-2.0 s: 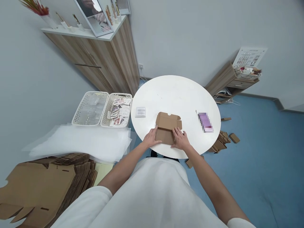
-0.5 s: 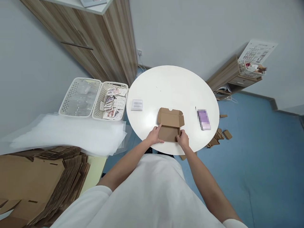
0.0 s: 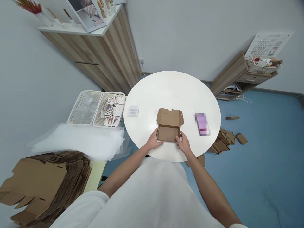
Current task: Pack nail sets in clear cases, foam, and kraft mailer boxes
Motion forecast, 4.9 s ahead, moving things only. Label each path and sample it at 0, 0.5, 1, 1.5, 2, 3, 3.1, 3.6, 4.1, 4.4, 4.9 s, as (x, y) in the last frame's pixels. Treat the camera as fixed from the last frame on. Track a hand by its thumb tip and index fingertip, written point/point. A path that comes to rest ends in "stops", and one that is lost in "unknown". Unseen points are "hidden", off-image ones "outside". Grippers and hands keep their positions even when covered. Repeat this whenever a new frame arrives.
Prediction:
kraft mailer box: (169, 129) (171, 125) (171, 123) (171, 123) (171, 123) (171, 123) (171, 123) (171, 123) (170, 125) (170, 128) (170, 133)
foam-wrapped nail case: (133, 111) (133, 111) (133, 111) (134, 112) (143, 118) (170, 131) (170, 131) (170, 130) (170, 130) (170, 130) hidden
left hand: (164, 142)/(158, 127) (166, 138)/(157, 126) (138, 123)/(131, 118) (131, 115)/(130, 112) (139, 122)/(139, 119) (166, 137)/(167, 132) (167, 136)/(168, 131) (155, 113)/(156, 117) (153, 116)/(160, 120) (155, 119)/(159, 123) (163, 136)/(158, 133)
right hand: (177, 138)/(180, 131) (182, 134)/(184, 129) (155, 125)/(155, 120) (136, 115)/(138, 113) (147, 122)/(149, 121) (173, 136)/(172, 133) (173, 135)/(172, 132) (187, 117)/(182, 118) (190, 120)/(181, 119) (189, 121)/(181, 122) (180, 136)/(182, 132)

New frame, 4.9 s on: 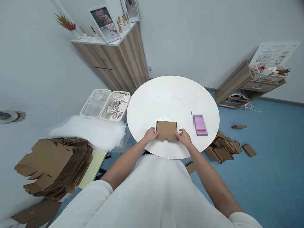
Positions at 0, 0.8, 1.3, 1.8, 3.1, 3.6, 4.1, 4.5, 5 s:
kraft mailer box: (167, 130) (167, 130) (168, 126) (168, 124) (164, 139) (165, 141) (210, 159) (261, 155) hidden
left hand: (159, 132)/(156, 129) (160, 139)/(160, 129) (158, 124)/(158, 122) (158, 124)/(159, 119) (156, 140)/(155, 134) (160, 131)/(159, 133) (211, 147)/(203, 145) (239, 159)/(233, 153) (193, 142)/(190, 138)
right hand: (176, 134)/(178, 131) (176, 141)/(177, 132) (181, 121)/(181, 129) (180, 121)/(177, 125) (172, 142)/(175, 139) (176, 138)/(175, 139) (228, 161)/(223, 160) (262, 179)/(255, 174) (217, 145)/(215, 142)

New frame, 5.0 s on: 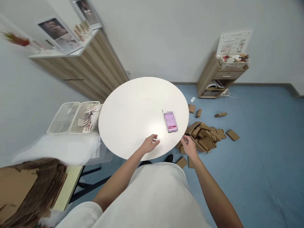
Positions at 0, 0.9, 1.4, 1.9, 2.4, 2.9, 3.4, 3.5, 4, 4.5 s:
card of purple press-on nails: hidden hidden hidden hidden (86, 117) (80, 117) (81, 127) (86, 128) (98, 132) (99, 137)
left hand: (159, 141)/(158, 137) (98, 159)/(98, 154) (84, 147)/(87, 144) (81, 123)/(82, 121) (87, 123)/(87, 120) (80, 123)/(81, 120) (78, 132)/(79, 132) (82, 134)/(83, 133) (93, 136)/(95, 134) (92, 135)/(96, 131)
right hand: (182, 140)/(182, 137) (106, 145)/(108, 143) (94, 135)/(97, 134) (87, 121)/(91, 119) (88, 117)/(92, 116) (82, 118)/(88, 117) (84, 126)/(90, 121) (88, 128)/(93, 123) (102, 126)/(106, 124) (102, 133)/(103, 128)

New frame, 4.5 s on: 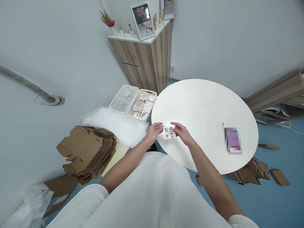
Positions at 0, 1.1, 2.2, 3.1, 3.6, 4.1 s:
card of purple press-on nails: (169, 132) (163, 125) (160, 121) stops
left hand: (163, 128)/(163, 124) (159, 126)/(158, 127) (157, 126)/(157, 121) (156, 126)/(156, 121) (148, 133)/(148, 131) (120, 116)/(119, 114)
right hand: (174, 129)/(171, 124) (166, 128)/(168, 120) (162, 126)/(167, 120) (163, 127)/(168, 121) (160, 127)/(165, 120) (130, 113)/(130, 112)

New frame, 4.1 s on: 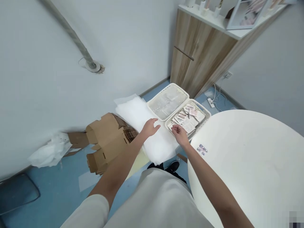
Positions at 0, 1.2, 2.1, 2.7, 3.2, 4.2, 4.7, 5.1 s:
clear hinged plastic case: hidden (158, 107) (193, 135) outside outside outside outside outside
left hand: (160, 126)/(158, 121) (152, 110)/(154, 104) (193, 131)/(191, 128) outside/(255, 213) outside outside outside/(267, 227) outside
right hand: (173, 130)/(173, 126) (156, 113)/(162, 108) (197, 147)/(201, 136) outside outside outside unknown

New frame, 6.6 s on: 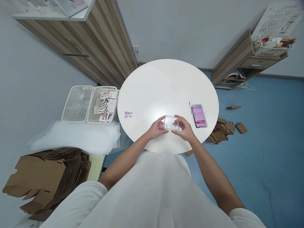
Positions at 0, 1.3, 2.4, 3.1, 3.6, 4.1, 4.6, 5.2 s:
card of purple press-on nails: (128, 115) (128, 115) (128, 115) (128, 115) (129, 116) (137, 120) (160, 128) (166, 124)
left hand: (168, 132)/(166, 117) (163, 132)/(162, 126) (162, 132)/(161, 124) (127, 121)/(123, 112) (127, 120)/(127, 114) (135, 125)/(134, 118) (157, 133)/(158, 123) (164, 130)/(163, 122)
right hand: (172, 132)/(174, 123) (173, 129)/(174, 124) (172, 131)/(172, 124) (137, 122)/(138, 116) (133, 120)/(134, 112) (140, 125)/(140, 114) (164, 134)/(164, 123) (170, 129)/(169, 120)

